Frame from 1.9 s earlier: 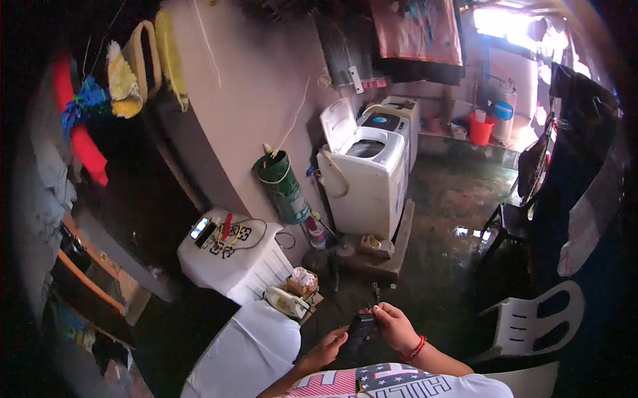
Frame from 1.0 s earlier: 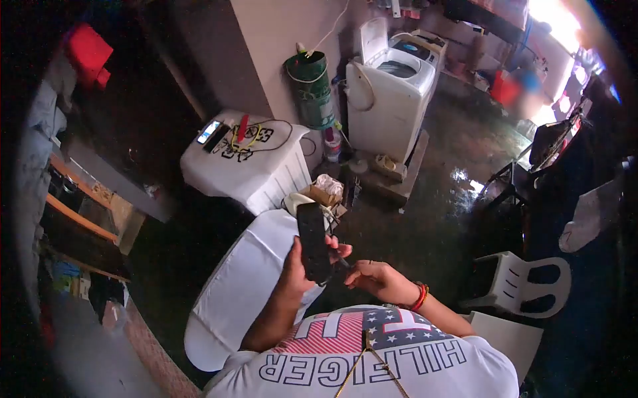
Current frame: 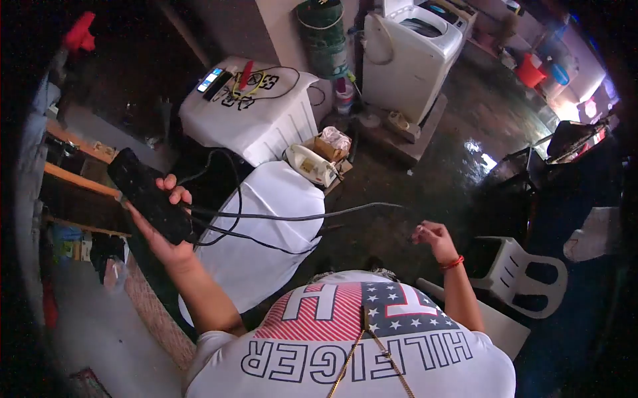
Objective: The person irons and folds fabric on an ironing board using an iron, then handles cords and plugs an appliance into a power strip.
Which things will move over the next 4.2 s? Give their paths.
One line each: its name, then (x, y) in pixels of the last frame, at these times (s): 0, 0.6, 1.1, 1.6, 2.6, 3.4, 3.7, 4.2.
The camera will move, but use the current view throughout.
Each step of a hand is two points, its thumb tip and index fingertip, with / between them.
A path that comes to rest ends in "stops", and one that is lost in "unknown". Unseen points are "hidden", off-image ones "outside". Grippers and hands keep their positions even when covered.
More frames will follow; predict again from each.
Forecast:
black power strip with cord: (152, 196) (163, 266) (187, 256) (236, 148) outside outside outside (234, 0)
left hand: (127, 205)/(158, 186) (140, 271)/(164, 248) (157, 265)/(183, 233) (212, 125)/(248, 106) outside unknown
right hand: (419, 229)/(417, 232) (425, 200)/(428, 195) (452, 76)/(444, 71) (412, 94)/(412, 91) (404, 32)/(399, 35) outside outside (301, 9)/(296, 9)

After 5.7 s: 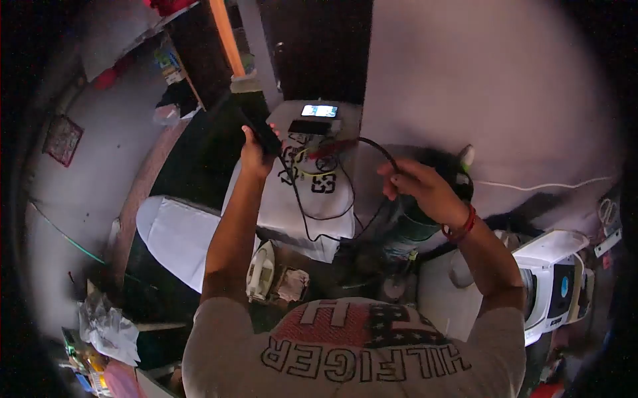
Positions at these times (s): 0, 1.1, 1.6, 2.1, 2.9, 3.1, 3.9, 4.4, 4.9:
black power strip with cord: (259, 127) (101, 186) (104, 157) (224, 158) (313, 186) (313, 189) (404, 260) (399, 164) (359, 161)
left hand: (243, 128)/(268, 125) (99, 202)/(107, 175) (93, 163)/(96, 157) (222, 152)/(230, 145) (356, 79)/(359, 75) (396, 48)/(402, 58) outside outside outside
right hand: (395, 179)/(382, 175) (275, 269)/(264, 263) (384, 239)/(386, 231) (423, 117)/(423, 122) (426, 3)/(430, 9) (442, 5)/(439, 9) (347, 210)/(343, 200) (307, 137)/(306, 133) (318, 185)/(317, 182)

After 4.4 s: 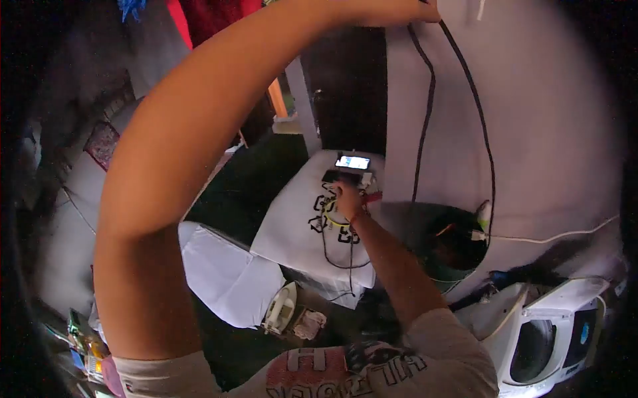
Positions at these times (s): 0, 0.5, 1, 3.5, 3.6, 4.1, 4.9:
black power strip with cord: (411, 224) (378, 218) (396, 233) (397, 234) (401, 231) (425, 229) (407, 249)
white string: (481, 10) (481, 10) (481, 10) hidden outside outside outside
left hand: (437, 16)/(425, 16) (411, 29)/(402, 28) outside/(426, 3) outside unknown
right hand: (336, 191)/(334, 186) (344, 235)/(345, 232) (346, 251)/(347, 237) unknown

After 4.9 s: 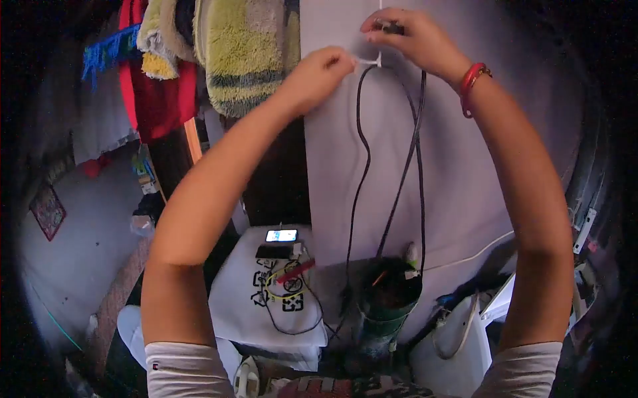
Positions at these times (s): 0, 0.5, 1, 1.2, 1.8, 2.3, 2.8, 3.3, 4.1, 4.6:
black power strip with cord: (345, 300) (351, 276) (352, 280) (358, 278) (356, 274) (345, 317) (350, 280) (358, 274) (360, 280) (349, 284)
white plug with cord: (412, 274) (412, 274) (412, 274) (412, 274) hidden hidden (419, 269) (393, 250) (383, 262) (369, 276)
left hand: (352, 65)/(348, 70) (384, 216)/(386, 189) (333, 295)/(336, 292) (328, 283)/(336, 282) (325, 279)/(328, 270) (334, 297)/(359, 294) (336, 266)/(356, 266) (351, 261)/(363, 260) (364, 269)/(363, 255) (335, 265)/(350, 259)
right hand: (371, 34)/(368, 30) (346, 63)/(357, 71) (280, 186)/(287, 169) (311, 255)/(303, 229) (354, 250)/(353, 255) (361, 238)/(355, 246) (409, 275)/(410, 272) (398, 259)/(395, 246) (389, 270)/(385, 257) (383, 278)/(374, 269)

